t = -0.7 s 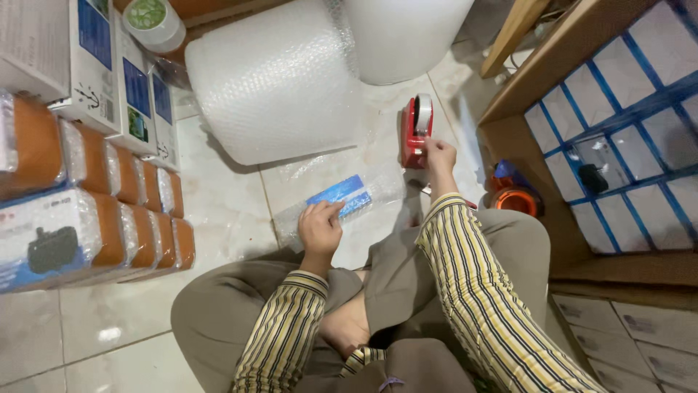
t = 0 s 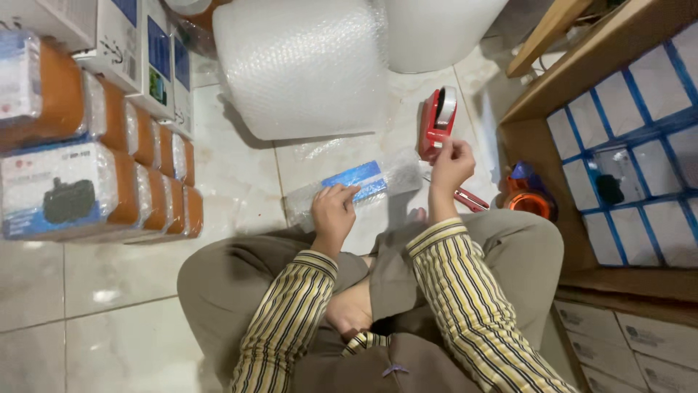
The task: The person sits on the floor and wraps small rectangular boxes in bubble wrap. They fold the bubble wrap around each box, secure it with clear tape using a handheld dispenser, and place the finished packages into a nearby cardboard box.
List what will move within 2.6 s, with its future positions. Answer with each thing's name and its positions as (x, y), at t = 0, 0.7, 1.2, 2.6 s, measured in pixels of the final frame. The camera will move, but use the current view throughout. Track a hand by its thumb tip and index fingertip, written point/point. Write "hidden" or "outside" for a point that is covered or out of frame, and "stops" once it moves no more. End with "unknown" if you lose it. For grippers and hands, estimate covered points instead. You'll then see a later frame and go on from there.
small blue and white box in bubble wrap: (354, 183) (352, 184) (361, 183) (339, 187)
left hand: (350, 196)/(360, 191) (351, 197)/(338, 192) (253, 208)/(247, 201) (345, 205)/(328, 183)
right hand: (450, 139)/(446, 145) (354, 188)/(372, 193) (336, 212)/(346, 148) (356, 192)/(358, 164)

